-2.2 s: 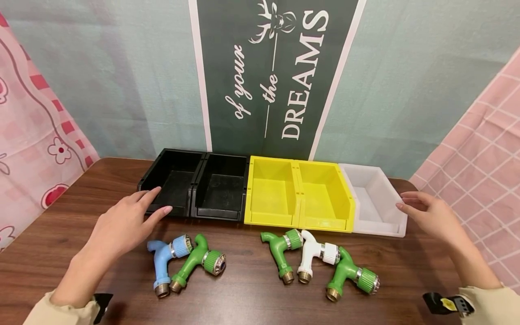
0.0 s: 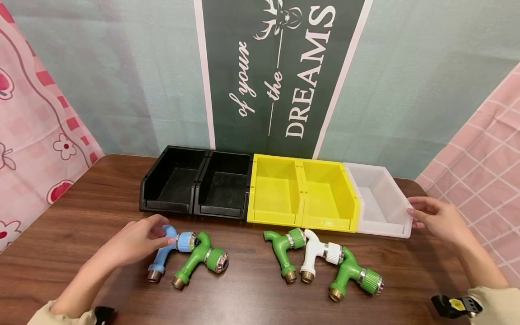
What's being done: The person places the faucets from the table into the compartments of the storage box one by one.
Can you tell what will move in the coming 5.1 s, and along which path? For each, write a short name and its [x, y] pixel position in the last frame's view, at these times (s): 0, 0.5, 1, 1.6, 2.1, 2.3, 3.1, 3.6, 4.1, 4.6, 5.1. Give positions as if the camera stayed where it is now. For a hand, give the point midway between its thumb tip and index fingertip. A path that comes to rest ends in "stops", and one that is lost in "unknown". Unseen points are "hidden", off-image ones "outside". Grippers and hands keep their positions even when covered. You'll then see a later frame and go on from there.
blue plastic faucet: [170, 243] [170, 241] [170, 239] [170, 239] [171, 237] [172, 238] [165, 233] [158, 222] [157, 207] [155, 195] [159, 188]
left hand: [173, 236] [169, 246] [164, 248] [161, 251] [161, 250] [160, 250] [157, 245] [150, 235] [149, 218] [147, 207] [154, 198]

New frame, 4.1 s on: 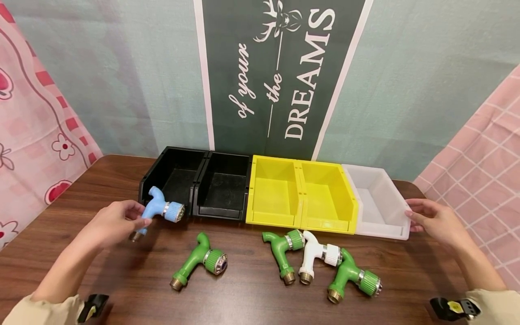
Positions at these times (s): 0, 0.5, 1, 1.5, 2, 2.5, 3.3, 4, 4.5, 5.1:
blue plastic faucet: [156, 208] [154, 196] [158, 189] [164, 183] [168, 178] [171, 175] [176, 175] [177, 180] [179, 185] [179, 185]
left hand: [148, 219] [146, 208] [153, 199] [160, 193] [164, 187] [169, 182] [176, 186] [176, 189] [173, 180] [172, 181]

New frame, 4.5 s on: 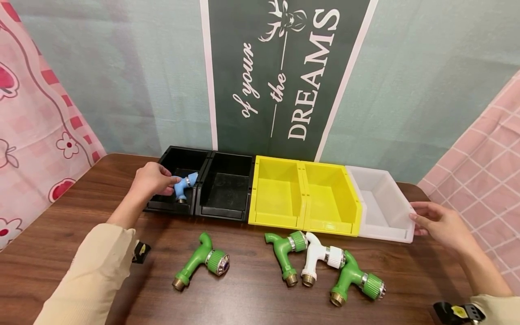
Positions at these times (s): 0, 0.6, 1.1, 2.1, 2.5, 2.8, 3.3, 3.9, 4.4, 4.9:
left hand: [176, 179] [175, 180] [176, 183] [180, 192] [182, 201] [185, 205] [188, 211] [193, 221] [194, 232] [193, 242]

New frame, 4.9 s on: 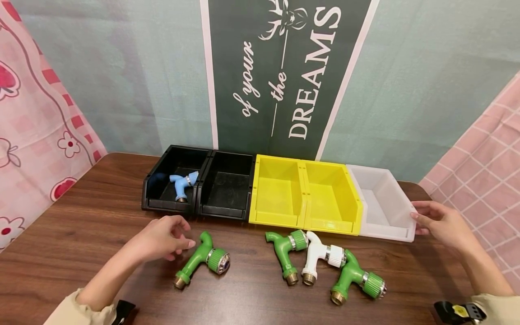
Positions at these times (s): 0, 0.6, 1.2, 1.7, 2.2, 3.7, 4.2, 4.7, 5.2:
green plastic faucet: [202, 254] [202, 254] [202, 253] [202, 253] [202, 253] [202, 250] [202, 247] [202, 243] [201, 238]
left hand: [194, 241] [196, 250] [199, 259] [198, 264] [198, 267] [196, 257] [196, 254] [195, 250] [195, 246]

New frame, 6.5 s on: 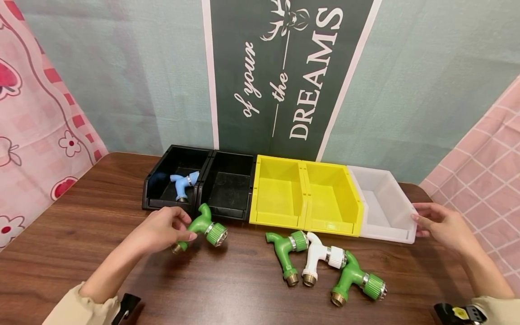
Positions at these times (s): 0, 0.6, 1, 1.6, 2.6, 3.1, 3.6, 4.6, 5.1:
green plastic faucet: [202, 225] [206, 221] [208, 216] [209, 209] [215, 202] [217, 198] [219, 194] [222, 189] [223, 186]
left hand: [195, 234] [201, 230] [203, 224] [205, 217] [211, 207] [213, 202] [215, 199] [218, 193] [219, 189]

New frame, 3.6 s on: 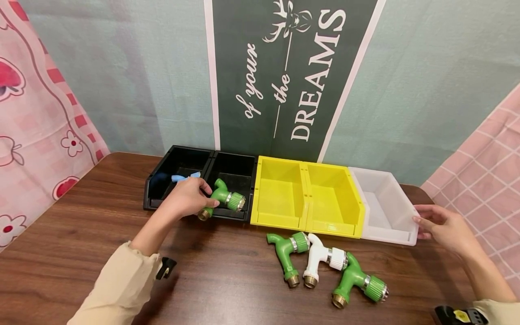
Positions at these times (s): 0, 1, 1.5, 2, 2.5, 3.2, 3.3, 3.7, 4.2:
green plastic faucet: [220, 195] [224, 190] [224, 187] [226, 183] [228, 181] [229, 179] [229, 180] [230, 184] [231, 187]
left hand: [217, 200] [220, 193] [220, 190] [223, 187] [225, 186] [226, 183] [226, 183] [227, 185] [229, 180]

